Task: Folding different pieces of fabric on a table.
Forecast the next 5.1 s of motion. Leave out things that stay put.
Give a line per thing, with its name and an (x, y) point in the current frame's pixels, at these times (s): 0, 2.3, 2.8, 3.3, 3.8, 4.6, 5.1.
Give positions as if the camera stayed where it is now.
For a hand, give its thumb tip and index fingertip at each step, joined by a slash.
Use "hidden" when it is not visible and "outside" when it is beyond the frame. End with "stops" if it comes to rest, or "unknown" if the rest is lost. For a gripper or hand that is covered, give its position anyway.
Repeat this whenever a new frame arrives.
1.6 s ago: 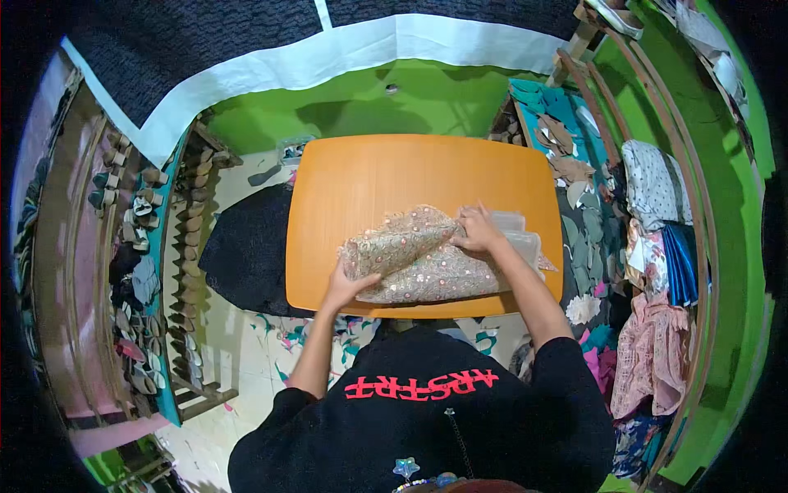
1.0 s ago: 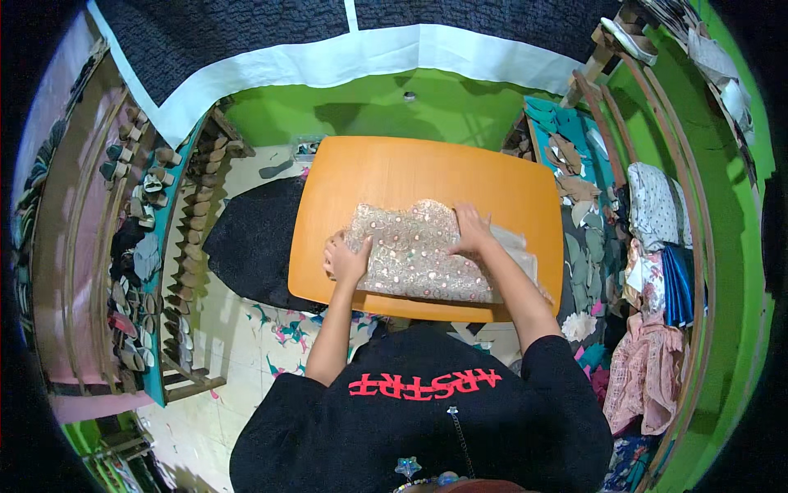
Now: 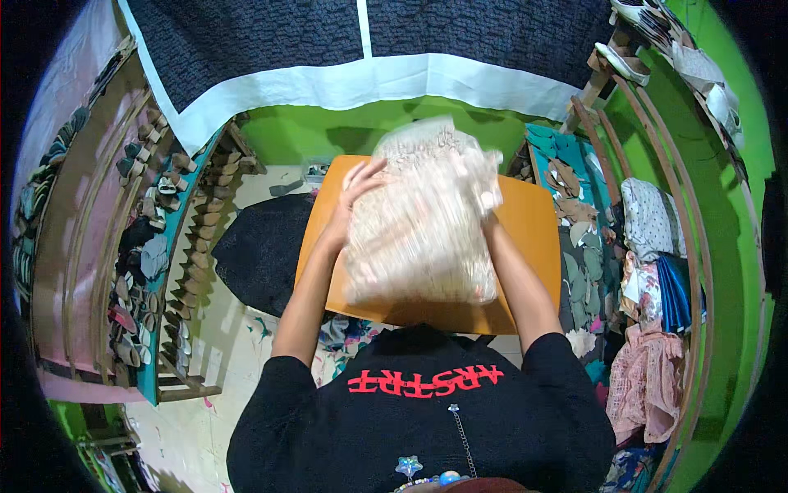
beige sequined fabric: (421, 216) (418, 244) (416, 237) (432, 229) (425, 229) (438, 234) (557, 202)
left hand: (387, 210)/(391, 185) (390, 256)/(384, 257) (396, 249)/(375, 262) (429, 241)/(406, 220) (441, 247)/(430, 218) (400, 238)/(398, 235) (506, 201)/(527, 192)
right hand: (465, 169)/(456, 155) (451, 191)/(443, 191) (430, 231)/(433, 205) (455, 203)/(463, 201) (435, 226)/(456, 199) (461, 228)/(460, 234) (582, 202)/(571, 204)

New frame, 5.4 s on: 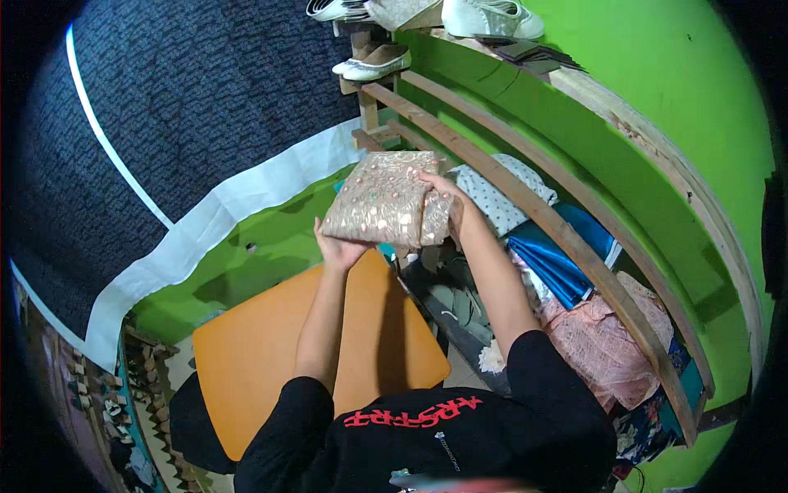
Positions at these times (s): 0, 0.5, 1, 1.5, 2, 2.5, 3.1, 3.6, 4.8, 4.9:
beige sequined fabric: (388, 201) (428, 168) (449, 158) (464, 161) (473, 174) (481, 182) (497, 188) (501, 187) (488, 183) (488, 183)
left hand: (317, 218)/(352, 203) (408, 166)/(421, 169) (438, 160)/(444, 159) (461, 174)/(446, 168) (467, 193)/(453, 181) (462, 171)/(467, 179) (479, 190)/(436, 170) (488, 202)/(445, 179) (477, 216)/(472, 185) (475, 216)/(473, 182)
right hand: (416, 174)/(406, 183) (464, 161)/(451, 168) (490, 149)/(480, 146) (515, 169)/(504, 163) (510, 191)/(504, 187) (514, 196)/(520, 189) (526, 214)/(539, 204) (487, 245)/(527, 222) (478, 258)/(496, 222) (480, 249)/(502, 217)

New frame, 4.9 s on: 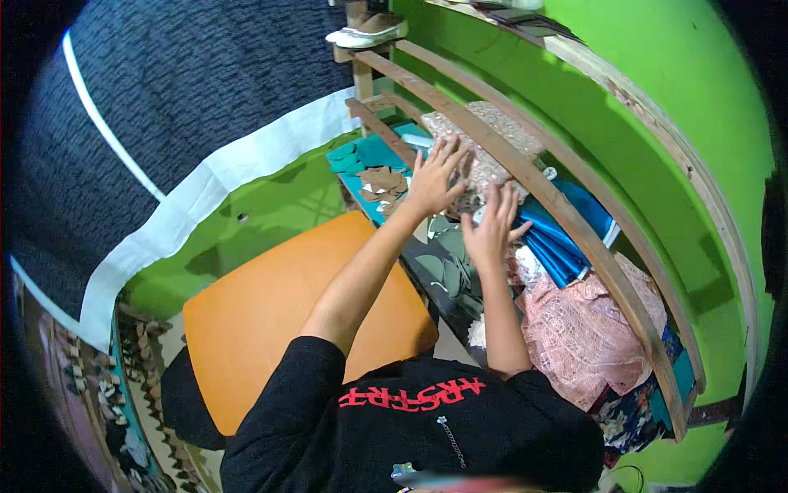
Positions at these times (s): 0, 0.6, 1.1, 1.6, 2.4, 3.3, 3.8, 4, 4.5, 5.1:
black lace fabric: (186, 402) (186, 402) (186, 402) (200, 415) (204, 400) (148, 371) (184, 213) (231, 249) (295, 331) (296, 338)
left hand: (467, 184)/(465, 149) (345, 273)/(342, 261) (246, 397)/(241, 395) (238, 434)/(242, 435) (210, 435)/(210, 442) (84, 384)/(83, 383) (90, 368)/(87, 363) (143, 342)/(141, 335) (255, 402)/(248, 400) (256, 435)/(256, 430)
right hand: (471, 219)/(495, 186) (358, 272)/(364, 247) (269, 416)/(256, 398) (252, 432)/(230, 413) (226, 415)/(216, 404) (134, 325)/(137, 324) (242, 185)/(236, 185) (281, 232)/(273, 229) (401, 331)/(385, 329) (374, 357)/(375, 345)

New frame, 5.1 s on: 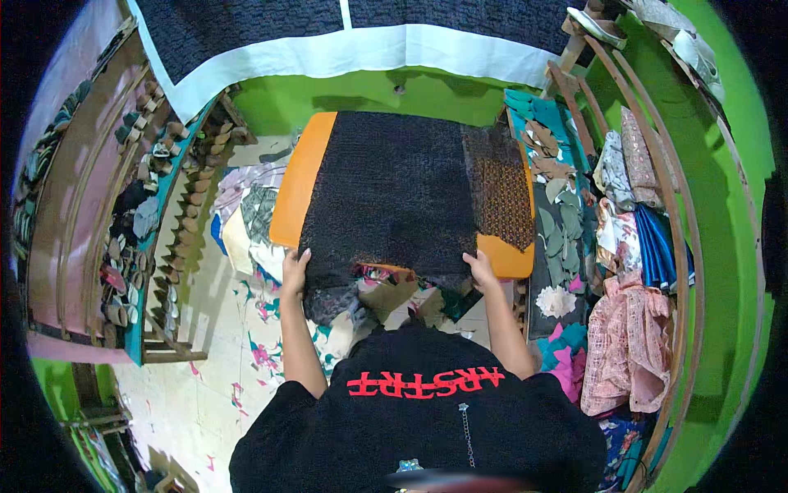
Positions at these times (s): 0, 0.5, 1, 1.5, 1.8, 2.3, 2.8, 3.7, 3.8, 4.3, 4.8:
black lace fabric: (412, 195) (415, 204) (399, 209) (398, 213) (397, 207) (400, 207) (398, 204) (402, 205) (397, 207) (368, 200) (375, 203)
left hand: (308, 253)/(309, 250) (347, 287)/(313, 262) (395, 266)/(394, 248) (310, 188)/(314, 180) (280, 155)/(284, 164) (340, 190)/(344, 195) (427, 301)/(422, 298) (319, 273)/(303, 261) (318, 279)/(302, 265) (361, 227)/(366, 229) (399, 237)/(393, 236)
right hand: (462, 255)/(466, 248) (463, 282)/(467, 283) (402, 266)/(409, 257) (434, 274)/(447, 249) (440, 280)/(442, 256) (450, 267)/(445, 261) (458, 277)/(455, 265) (506, 263)/(515, 270) (512, 255)/(506, 257) (381, 260)/(382, 248) (406, 272)/(408, 266)

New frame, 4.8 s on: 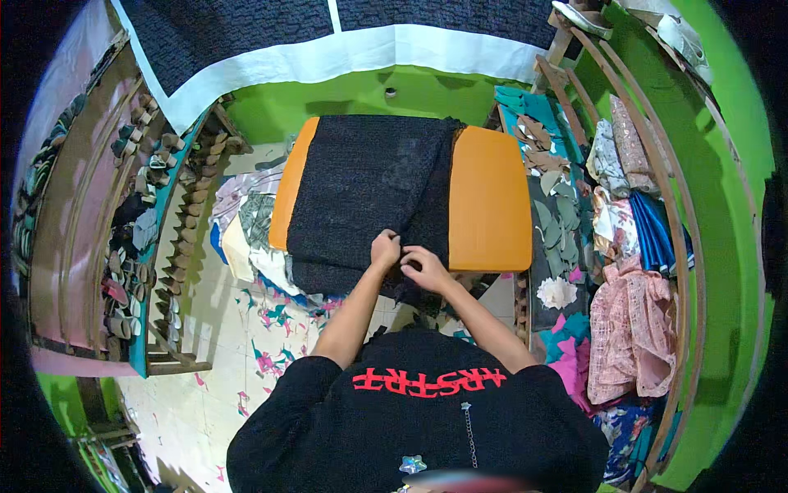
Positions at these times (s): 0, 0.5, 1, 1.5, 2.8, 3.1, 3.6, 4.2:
black lace fabric: (372, 203) (362, 199) (352, 195) (360, 188) (404, 186) stops
left hand: (398, 236)/(392, 236) (385, 259)/(381, 255) (340, 260)/(332, 260) (326, 258)/(320, 261) (283, 205)/(280, 206) (276, 200)/(273, 203) (324, 185)/(315, 180) (353, 206)/(349, 207)
right hand: (406, 270)/(408, 264) (425, 205)/(441, 194) (429, 145)/(435, 154) (454, 161)/(458, 150) (539, 240)/(531, 236) (549, 242)/(546, 241) (527, 190)/(528, 188) (500, 198)/(503, 200)

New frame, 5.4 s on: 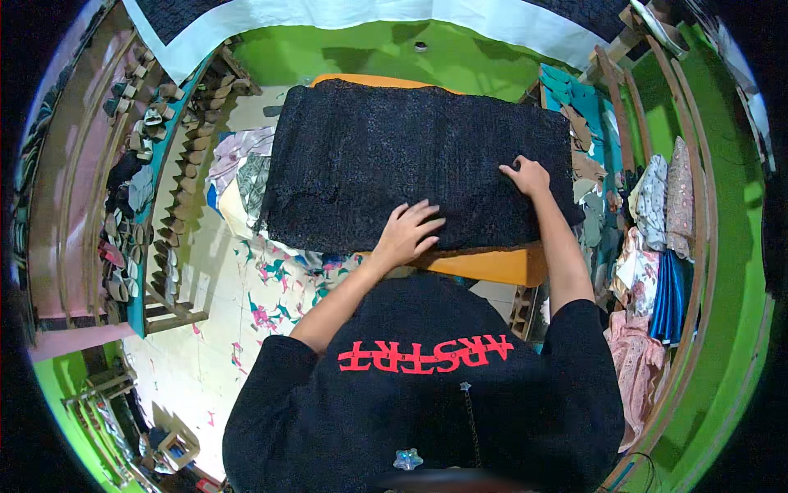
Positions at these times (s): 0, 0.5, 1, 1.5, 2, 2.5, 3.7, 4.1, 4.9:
black lace fabric: (419, 166) (428, 170) (425, 168) (414, 165) (407, 162) (401, 168) (485, 189) (477, 186) (459, 184)
left hand: (435, 240)/(440, 222) (426, 219)/(425, 182) (427, 215)/(421, 180) (347, 206)/(338, 191) (279, 207)/(286, 205) (255, 185)/(257, 186) (404, 196)/(397, 203) (390, 185)/(386, 181) (404, 201)/(391, 174)
right hand: (502, 168)/(518, 168) (568, 194)/(569, 190) (589, 155)/(592, 160) (397, 233)/(404, 197) (401, 230)/(406, 205) (403, 231)/(405, 206) (448, 257)/(463, 239) (498, 241)/(518, 224) (526, 194)/(531, 168)

